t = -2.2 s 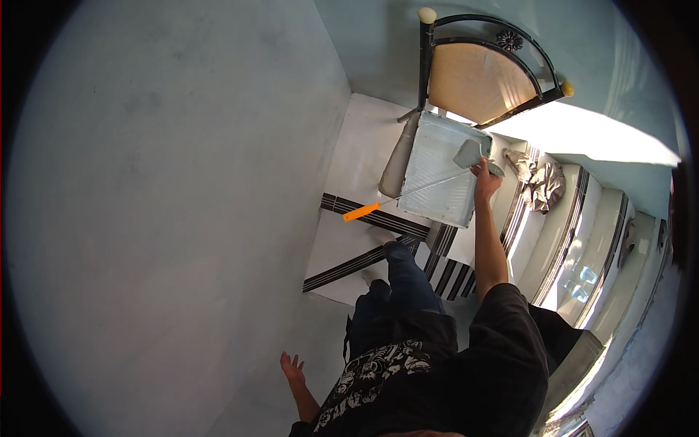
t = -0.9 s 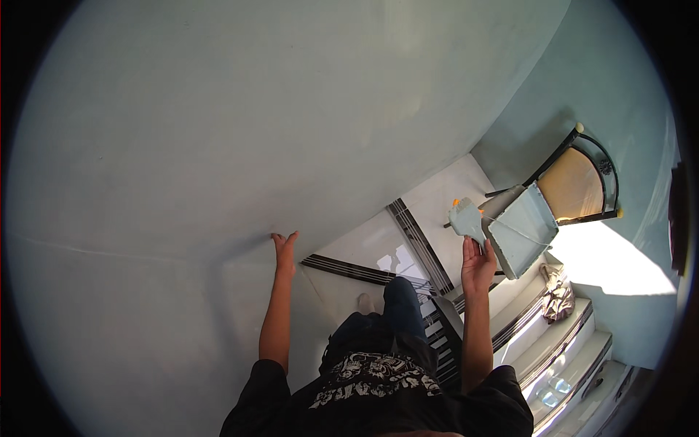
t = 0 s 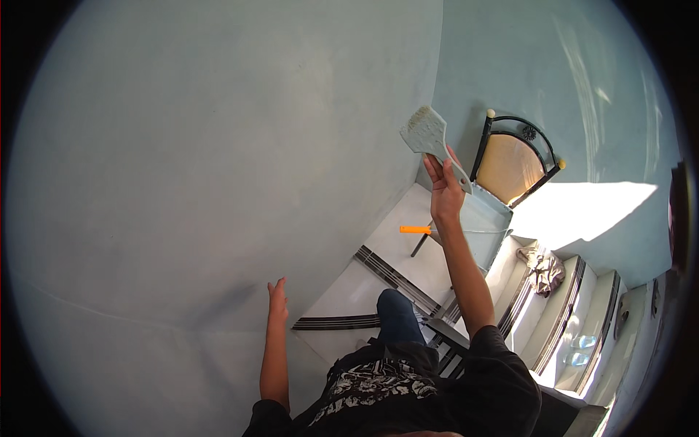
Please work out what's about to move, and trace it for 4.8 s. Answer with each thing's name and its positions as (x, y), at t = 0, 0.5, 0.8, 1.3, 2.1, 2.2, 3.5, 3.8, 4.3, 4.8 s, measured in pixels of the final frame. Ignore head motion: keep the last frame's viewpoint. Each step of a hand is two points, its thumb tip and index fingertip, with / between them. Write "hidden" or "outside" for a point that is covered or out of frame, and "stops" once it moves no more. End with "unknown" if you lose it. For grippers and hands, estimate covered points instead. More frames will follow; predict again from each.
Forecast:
wide pale blue paintbrush: (435, 146) (371, 78) (362, 107) (378, 98) (400, 91) (401, 73) (360, 111) (366, 159) (355, 150) (387, 104)
left hand: (283, 278)/(268, 283) (282, 295)/(266, 306) (297, 347)/(291, 360) (324, 349)/(319, 358) (319, 361)/(315, 367) (317, 360)/(313, 365) (339, 382)/(336, 388) (330, 375)/(327, 381) (329, 362)/(325, 366) (334, 368)/(332, 376)
right hand: (448, 159)/(444, 146) (383, 94)/(380, 77) (377, 125)/(366, 111) (390, 117)/(382, 100) (411, 107)/(404, 91) (411, 92)/(405, 75) (370, 113)/(372, 115) (375, 157)/(376, 159) (361, 141)/(363, 143) (391, 105)/(390, 101)

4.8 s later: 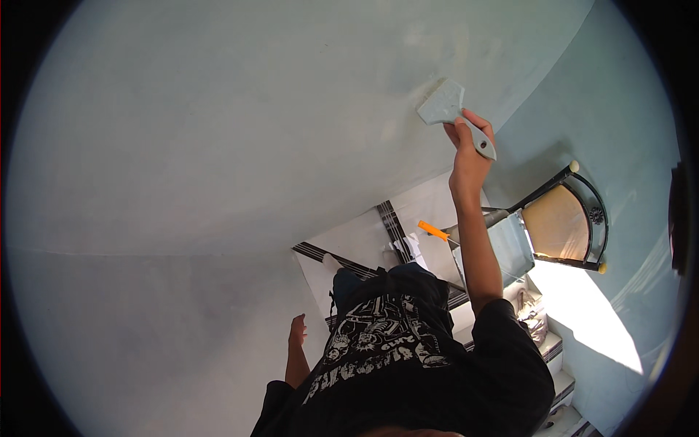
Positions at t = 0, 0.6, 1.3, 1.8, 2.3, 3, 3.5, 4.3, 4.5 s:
wide pale blue paintbrush: (453, 114) (402, 114) (398, 165) (410, 106) (410, 101) (398, 113) (396, 119) (427, 23) (419, 87)
left hand: (304, 313)/(300, 316) (307, 311)/(304, 312) (305, 306)/(302, 307) (310, 313)/(307, 315) (312, 308)/(311, 309) (313, 306)/(310, 308) (319, 312)/(317, 314) (317, 304)/(314, 306) (317, 306)/(315, 308)
right hand: (457, 119)/(460, 112) (400, 137)/(396, 128) (402, 170)/(398, 162) (421, 118)/(413, 112) (416, 112)/(420, 108) (400, 113)/(402, 111) (400, 128)/(406, 128) (434, 54)/(422, 31) (421, 110)/(415, 96)

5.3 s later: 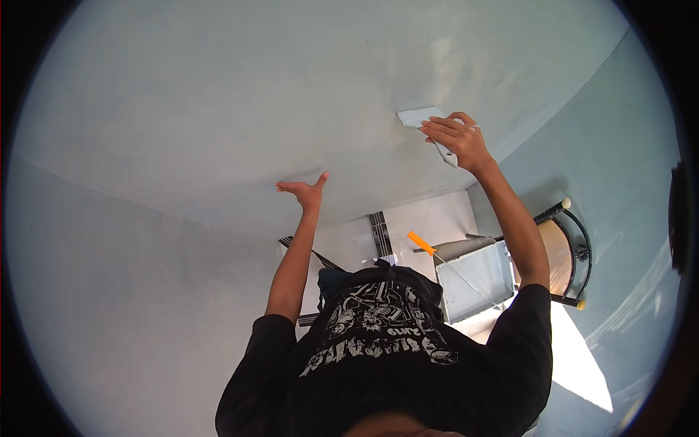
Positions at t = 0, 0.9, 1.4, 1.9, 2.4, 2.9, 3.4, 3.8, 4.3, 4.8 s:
wide pale blue paintbrush: (427, 126) (408, 155) (430, 94) (403, 142) (415, 140) (448, 73) (411, 157) (469, 96) (477, 81) (441, 148)
right hand: (437, 136)/(425, 127) (412, 166)/(403, 156) (431, 109)/(419, 99) (407, 158)/(396, 152) (421, 149)/(408, 143) (448, 94)/(444, 84) (419, 169)/(409, 162) (471, 111)/(462, 99) (475, 98)/(477, 87) (443, 163)/(439, 152)

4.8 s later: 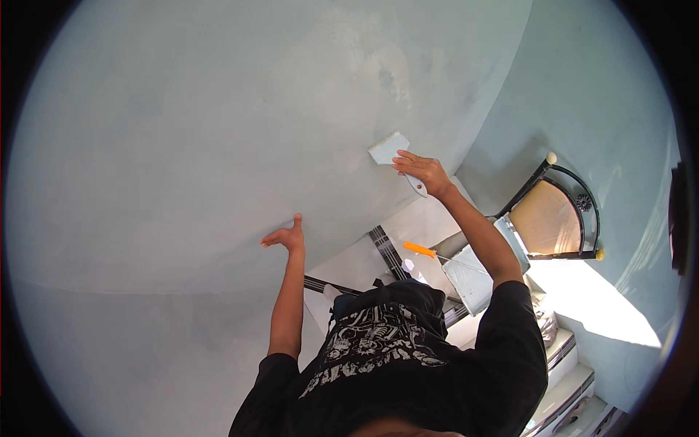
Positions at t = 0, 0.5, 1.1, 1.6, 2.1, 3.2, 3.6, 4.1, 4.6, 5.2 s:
wide pale blue paintbrush: (396, 158) (403, 91) (399, 135) (407, 165) (407, 119) (407, 138) (408, 91) (408, 119) (419, 102) (417, 108)
right hand: (404, 172)/(395, 164) (412, 107)/(399, 100) (400, 139)/(402, 135) (403, 163)/(404, 160) (416, 116)/(416, 119) (414, 133)/(409, 140) (424, 91)/(416, 97) (422, 117)/(416, 122) (429, 104)/(422, 111) (428, 107)/(423, 113)

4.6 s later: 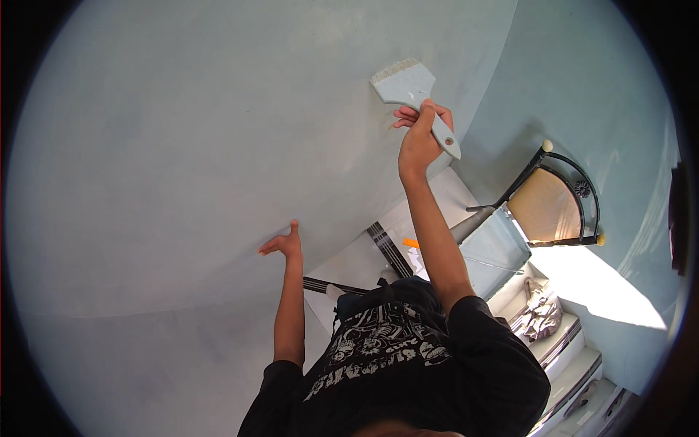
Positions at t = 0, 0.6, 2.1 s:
wide pale blue paintbrush: (414, 98) (412, 104) (410, 160)
right hand: (424, 100)/(418, 107) (423, 103)/(419, 109) (417, 158)/(414, 164)

